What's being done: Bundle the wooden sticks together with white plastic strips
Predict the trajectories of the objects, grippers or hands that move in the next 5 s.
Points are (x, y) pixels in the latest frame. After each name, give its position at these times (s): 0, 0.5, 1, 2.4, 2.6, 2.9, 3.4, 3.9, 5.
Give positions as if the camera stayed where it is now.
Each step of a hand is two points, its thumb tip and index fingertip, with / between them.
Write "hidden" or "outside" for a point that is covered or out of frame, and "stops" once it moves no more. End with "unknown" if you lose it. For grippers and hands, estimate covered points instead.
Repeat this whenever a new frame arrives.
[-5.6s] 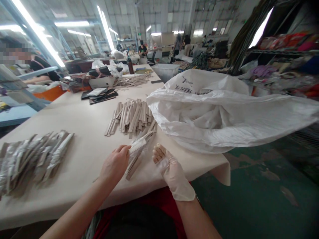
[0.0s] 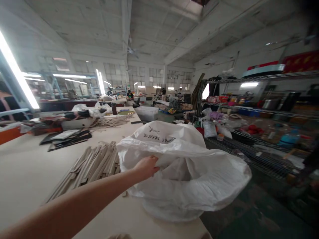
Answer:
bunch of white plastic strips: hidden hidden (162, 171) (158, 211) (156, 219) (159, 233) outside outside outside

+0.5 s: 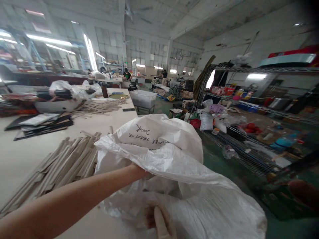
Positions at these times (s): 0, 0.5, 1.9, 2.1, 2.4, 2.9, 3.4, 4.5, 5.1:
bunch of white plastic strips: hidden (142, 199) outside outside outside outside outside hidden outside
right hand: (157, 204)/(149, 204) (148, 209)/(142, 203) (119, 236)/(112, 229) outside outside outside unknown

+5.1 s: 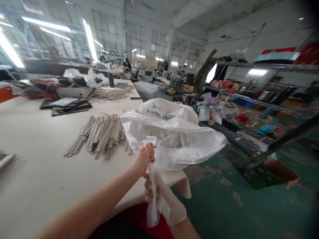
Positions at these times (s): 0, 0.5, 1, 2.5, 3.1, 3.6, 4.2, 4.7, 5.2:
bunch of white plastic strips: (152, 183) (174, 185) (156, 185) (167, 191) (193, 180) (181, 183) (160, 182) (162, 181) (160, 186)
left hand: (154, 142)/(155, 148) (143, 140)/(142, 143) (159, 160)/(159, 168) (171, 173)/(173, 191) unknown

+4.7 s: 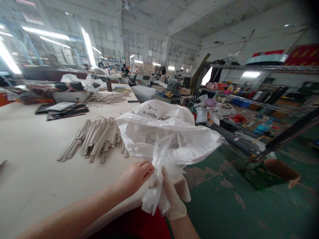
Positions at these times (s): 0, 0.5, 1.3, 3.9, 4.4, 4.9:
bunch of white plastic strips: (158, 183) (156, 187) (145, 194) hidden hidden (135, 182)
handful of flat beige sticks: hidden hidden hidden (112, 142) (111, 145) (85, 142)
left hand: (152, 172)/(153, 173) (149, 204)/(152, 204) (146, 175)/(143, 176) (121, 144)/(121, 141) (119, 140)/(116, 138) (90, 142)/(89, 139)

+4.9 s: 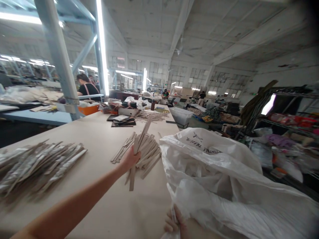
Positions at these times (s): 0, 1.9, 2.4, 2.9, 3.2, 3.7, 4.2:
bunch of white plastic strips: (173, 219) hidden outside outside outside (175, 233) (173, 235)
handful of flat beige sticks: (136, 151) (138, 221) (140, 210) (142, 200) (150, 192) (134, 213) (127, 236)
plastic-wrapped beige stick: hidden (161, 210) hidden hidden hidden hidden (139, 190)
left hand: (140, 153)/(139, 149) (148, 225)/(139, 233) unknown

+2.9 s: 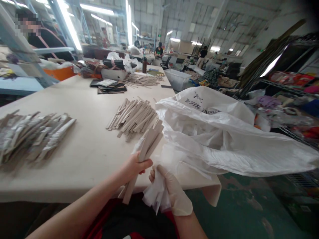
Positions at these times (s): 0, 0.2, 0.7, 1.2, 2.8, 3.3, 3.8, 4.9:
bunch of white plastic strips: (159, 185) (161, 189) (172, 176) (171, 177) hidden (173, 178) (173, 174) (174, 173)
handful of flat beige sticks: (141, 158) (148, 151) (135, 168) (130, 184) (135, 189) (133, 187) (134, 188) (130, 187)
left hand: (149, 161)/(145, 161) (156, 159)/(152, 157) (145, 163)/(141, 177) (144, 187)/(136, 200) (146, 188)/(139, 206) (145, 185)/(137, 202) (145, 186)/(138, 204) (147, 181)/(140, 193)
right hand: (157, 166)/(156, 168) (152, 177)/(149, 176) (170, 159)/(166, 163) (170, 155)/(165, 161) unknown

